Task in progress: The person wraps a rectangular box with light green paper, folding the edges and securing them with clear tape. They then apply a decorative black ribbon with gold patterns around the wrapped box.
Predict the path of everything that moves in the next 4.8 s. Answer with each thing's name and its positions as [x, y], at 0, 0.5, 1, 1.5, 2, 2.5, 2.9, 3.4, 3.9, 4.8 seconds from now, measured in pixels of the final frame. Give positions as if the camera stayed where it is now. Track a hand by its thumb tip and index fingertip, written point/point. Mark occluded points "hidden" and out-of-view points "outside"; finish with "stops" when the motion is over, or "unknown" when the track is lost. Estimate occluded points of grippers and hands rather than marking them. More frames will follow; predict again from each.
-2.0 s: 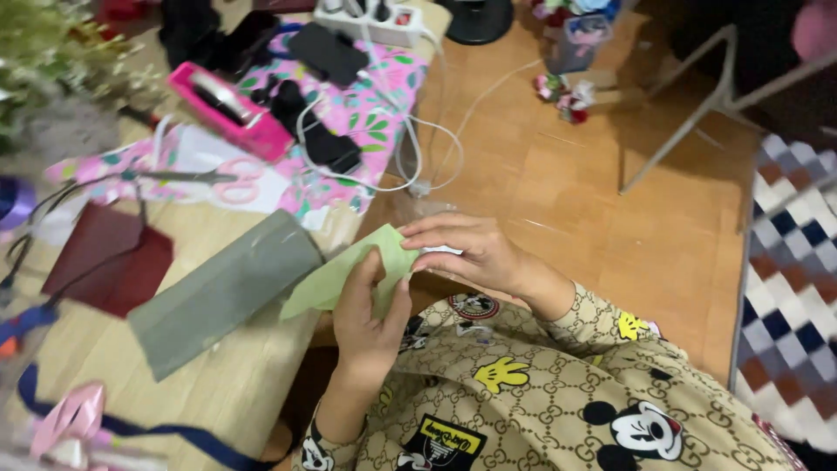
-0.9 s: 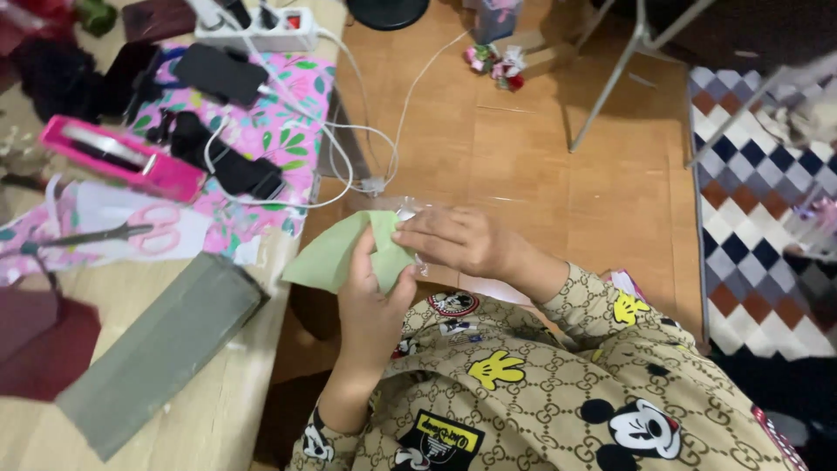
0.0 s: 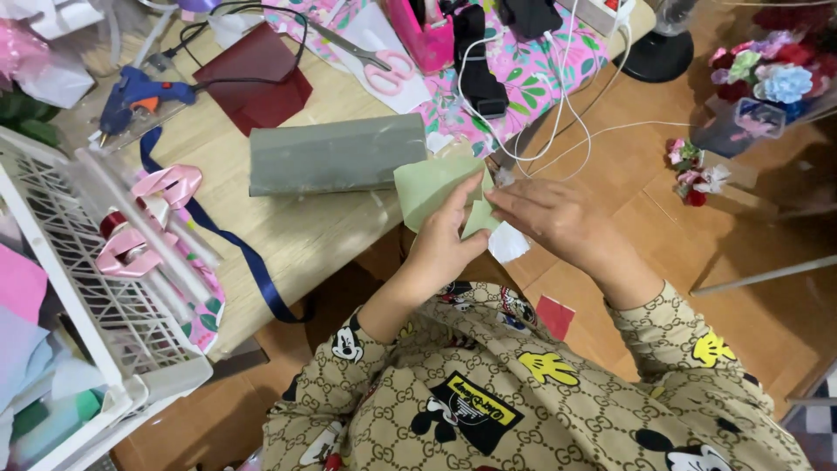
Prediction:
light green paper sheet: [439, 191] [411, 187] [432, 184] [555, 200] [564, 212] [521, 206] [424, 244] [400, 219] [377, 193] [377, 194]
left hand: [482, 236]/[476, 173] [459, 215]/[443, 151] [487, 215]/[465, 151] [561, 257]/[573, 195] [571, 267]/[588, 209] [519, 240]/[506, 174] [435, 283]/[423, 221] [412, 248]/[394, 195] [418, 227]/[397, 167] [428, 224]/[414, 174]
right hand: [495, 209]/[488, 195] [460, 192]/[454, 180] [486, 193]/[480, 179] [610, 226]/[610, 219] [633, 235]/[637, 228] [645, 194]/[639, 188] [468, 122]/[472, 110] [452, 134]/[447, 120] [428, 197]/[416, 185] [418, 192]/[422, 192]

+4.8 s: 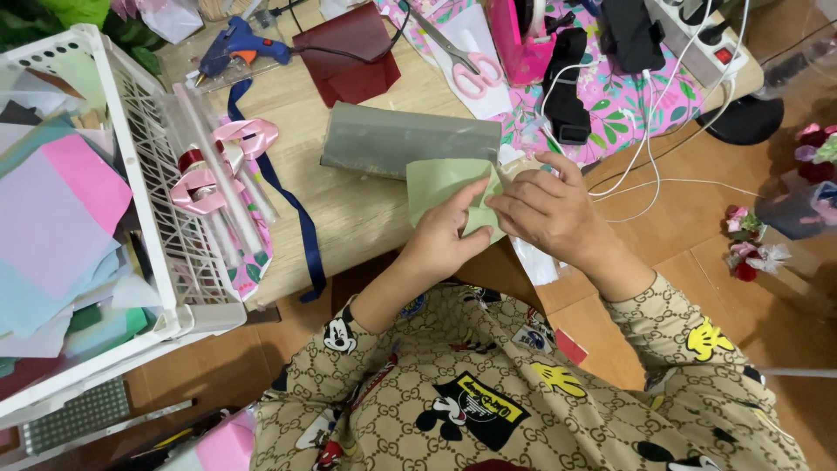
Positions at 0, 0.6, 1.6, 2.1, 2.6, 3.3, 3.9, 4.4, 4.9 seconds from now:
light green paper sheet: [449, 194] [449, 186] [452, 171] [478, 167] [487, 257] [478, 245] [483, 243] [489, 225] [480, 236]
left hand: [489, 234]/[486, 183] [487, 230]/[489, 174] [536, 245]/[514, 180] [526, 222]/[521, 219] [491, 261]/[485, 263] [474, 235]/[469, 247] [473, 234]/[466, 248] [466, 271]/[467, 224] [444, 242]/[441, 220]
right hand: [492, 202]/[494, 203] [500, 211]/[500, 199] [521, 190]/[520, 186] [521, 211]/[524, 204] [509, 234]/[508, 237] [569, 108]/[571, 106] [535, 149]/[537, 118] [523, 212]/[530, 208] [504, 192]/[510, 184]

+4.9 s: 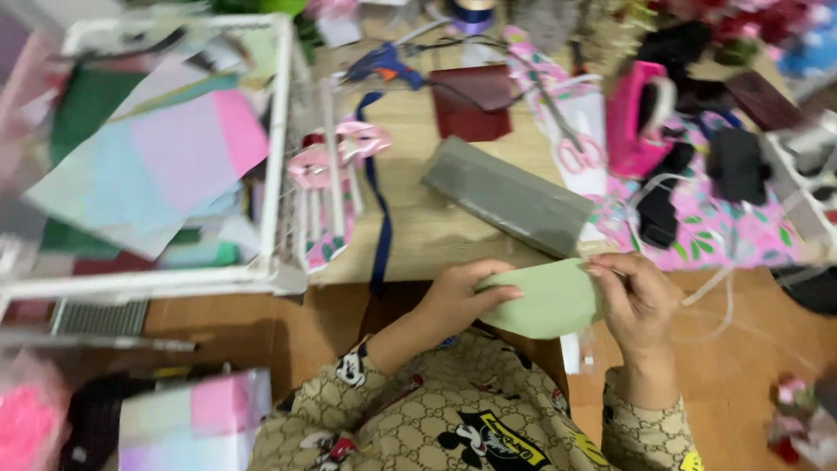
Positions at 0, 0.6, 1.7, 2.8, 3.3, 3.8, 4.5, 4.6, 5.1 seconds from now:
light green paper sheet: [544, 298] [173, 101] [173, 155] stops
gray wrapped box with black and gold pattern: [507, 196] [507, 196] [507, 197] [478, 161] [484, 164] [481, 158] [509, 173] [508, 171] [501, 167]
left hand: [520, 291]/[521, 271] [115, 147]/[97, 132] [391, 230]/[375, 203] [523, 227]/[451, 149] [529, 233]/[458, 157] [528, 229]/[456, 154] [540, 252]/[486, 168] [538, 251]/[485, 166] [529, 246]/[483, 166]
right hand: [585, 266]/[593, 261] [550, 213]/[550, 214] [536, 238]/[538, 194] [535, 251]/[534, 214] [533, 226]/[529, 200] [527, 213]/[529, 210] [559, 203]/[569, 172] [550, 225]/[572, 170] [547, 208]/[560, 172]

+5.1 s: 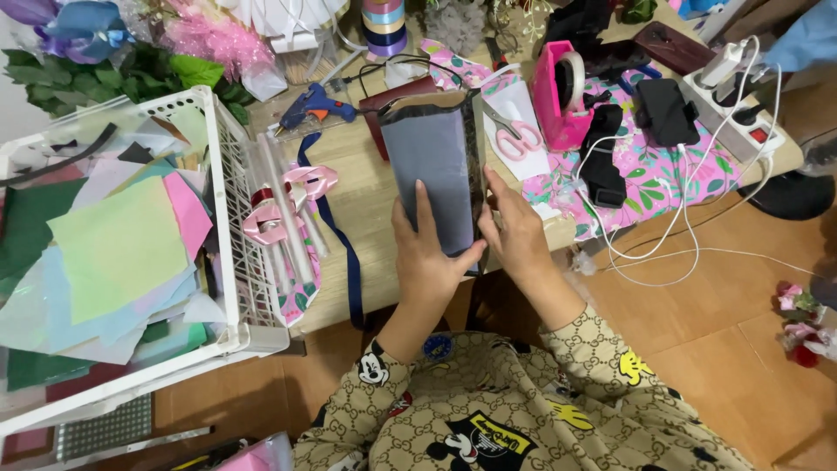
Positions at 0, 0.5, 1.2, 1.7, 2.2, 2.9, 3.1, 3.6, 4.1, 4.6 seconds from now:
gray wrapped box with black and gold pattern: [434, 178] [423, 174] [421, 176] [419, 183] [417, 184] [441, 181] [458, 190] [476, 199] [480, 205] [467, 208]
left hand: [483, 244]/[415, 183] [475, 235]/[401, 177] [474, 238]/[403, 181] [469, 243]/[397, 185] [468, 244]/[400, 185] [487, 253]/[423, 190] [500, 264]/[440, 192] [506, 270]/[455, 195] [506, 275]/[462, 207] [494, 276]/[449, 212]
right hand: [488, 205]/[487, 170] [470, 185]/[466, 161] [469, 169]/[466, 141] [463, 171]/[462, 148] [463, 166]/[457, 144] [486, 172]/[484, 149] [509, 180]/[513, 150] [525, 179]/[527, 149] [525, 187]/[549, 147] [514, 186]/[520, 156]

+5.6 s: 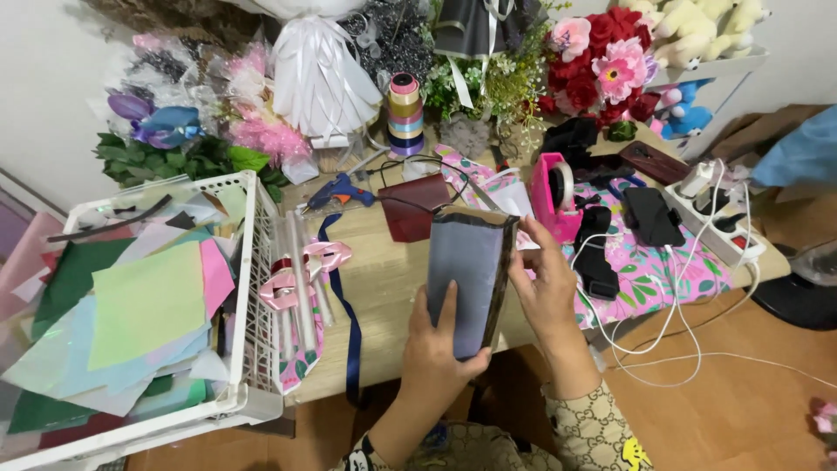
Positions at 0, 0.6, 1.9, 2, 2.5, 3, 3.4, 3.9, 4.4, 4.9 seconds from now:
gray wrapped box with black and gold pattern: [468, 283] [433, 207] [398, 178] [398, 178] [394, 176] [398, 181] [401, 184] [401, 182] [406, 183] [396, 192]
left hand: [487, 352]/[453, 286] [457, 261]/[414, 198] [414, 226]/[385, 178] [413, 227]/[384, 179] [408, 230]/[381, 180] [406, 234]/[383, 181] [406, 235]/[385, 180] [405, 233]/[383, 181] [408, 233]/[386, 180] [419, 225]/[372, 177]
right hand: [513, 254]/[532, 221] [481, 164]/[495, 130] [432, 132]/[428, 118] [432, 130]/[428, 118] [427, 124]/[422, 119] [432, 125]/[427, 124] [438, 127]/[436, 126] [440, 121]/[436, 119] [442, 115]/[437, 114] [419, 132]/[408, 131]

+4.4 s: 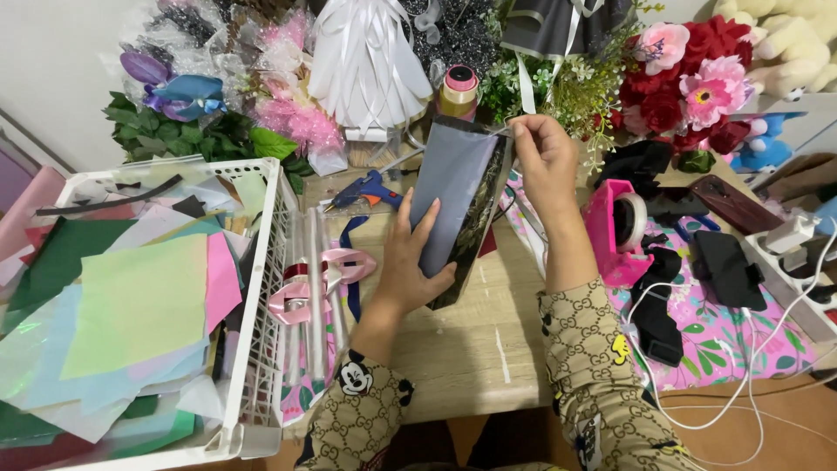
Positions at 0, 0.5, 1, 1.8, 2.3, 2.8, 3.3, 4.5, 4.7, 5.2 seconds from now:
gray wrapped box with black and gold pattern: [460, 204] [449, 217] [456, 207] [444, 197] [446, 196] [440, 194] [448, 202] [480, 241] [489, 249] [459, 233]
clear tape strip: hidden hidden hidden [488, 144] [486, 153] [479, 140] [510, 137] [617, 332] [610, 337] [601, 336]
left hand: [455, 265]/[437, 199] [471, 260]/[420, 191] [471, 258]/[422, 192] [463, 252]/[419, 195] [459, 250]/[425, 195] [452, 246]/[439, 203] [465, 254]/[418, 197] [455, 253]/[463, 260] [467, 261]/[474, 260] [489, 250]/[444, 222]
right hand: [516, 127]/[509, 125] [492, 148]/[477, 145] [489, 147]/[491, 146] [499, 139]/[495, 138] [492, 159]/[487, 147] [490, 136]/[490, 132] [539, 110]/[534, 112] [628, 342]/[626, 328] [610, 348]/[601, 336] [500, 329]/[526, 283]

